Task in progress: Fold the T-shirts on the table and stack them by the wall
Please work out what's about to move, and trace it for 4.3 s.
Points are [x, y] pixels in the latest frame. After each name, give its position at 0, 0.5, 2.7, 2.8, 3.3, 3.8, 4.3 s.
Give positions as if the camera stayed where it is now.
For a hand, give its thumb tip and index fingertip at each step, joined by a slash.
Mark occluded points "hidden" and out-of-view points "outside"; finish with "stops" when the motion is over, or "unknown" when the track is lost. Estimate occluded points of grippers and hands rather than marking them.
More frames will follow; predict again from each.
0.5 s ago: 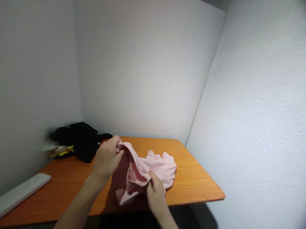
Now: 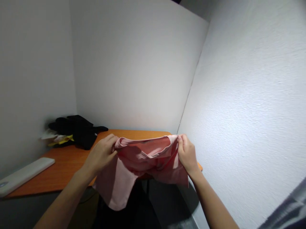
pink T-shirt: [143, 162] [145, 168] [140, 144] [138, 145] [139, 150] stops
left hand: [120, 147]/[119, 148] [109, 154]/[112, 151] [115, 115]/[112, 110] [117, 122]/[113, 116] [125, 141]/[122, 137] [129, 136]/[127, 133] [122, 135]/[120, 132]
right hand: [180, 138]/[179, 143] [187, 146]/[187, 151] [171, 127]/[171, 118] [161, 130]/[164, 123] [153, 141]/[155, 138] [155, 136]/[158, 134] [163, 136]/[164, 135]

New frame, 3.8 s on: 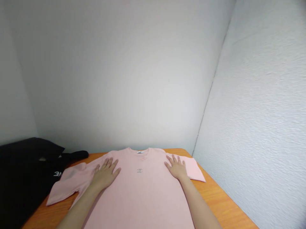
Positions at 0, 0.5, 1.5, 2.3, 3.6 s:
pink T-shirt: [139, 194] [139, 194] [135, 202] [134, 197] [134, 197]
left hand: [119, 168]/[117, 160] [109, 167]/[106, 160] [77, 163]/[74, 161] [127, 172]/[125, 162] outside
right hand: [165, 163]/[168, 156] [177, 161]/[179, 156] [179, 161]/[182, 156] unknown

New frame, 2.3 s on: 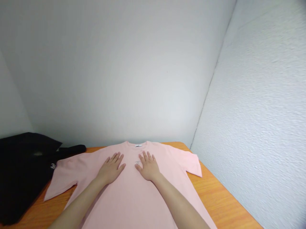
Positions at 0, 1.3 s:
left hand: [124, 165]/[122, 156] outside/[106, 227]

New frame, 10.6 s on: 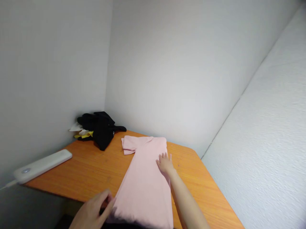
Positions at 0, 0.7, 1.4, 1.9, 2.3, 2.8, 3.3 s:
pink T-shirt: [146, 175] [147, 163] [148, 159] [145, 159] stops
right hand: [156, 159]/[158, 154] [131, 145]/[130, 145] [158, 149]/[161, 145] [148, 143]/[152, 138] [138, 141]/[143, 137] [152, 143]/[157, 140] [147, 142]/[152, 138]

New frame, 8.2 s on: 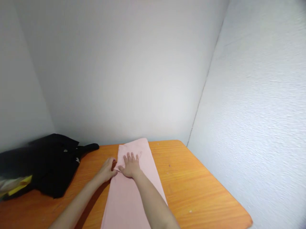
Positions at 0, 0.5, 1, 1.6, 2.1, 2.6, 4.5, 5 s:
pink T-shirt: [133, 183] [136, 206] [136, 206] [136, 206] [136, 206] [136, 206] hidden [137, 198]
left hand: [115, 170]/[118, 162] [129, 177]/[128, 167] [132, 181]/[134, 169] [124, 216]/[125, 194] outside outside unknown
right hand: [120, 166]/[125, 156] [137, 179]/[141, 165] [154, 213]/[153, 189] [150, 214]/[148, 191] outside/[164, 219] outside unknown

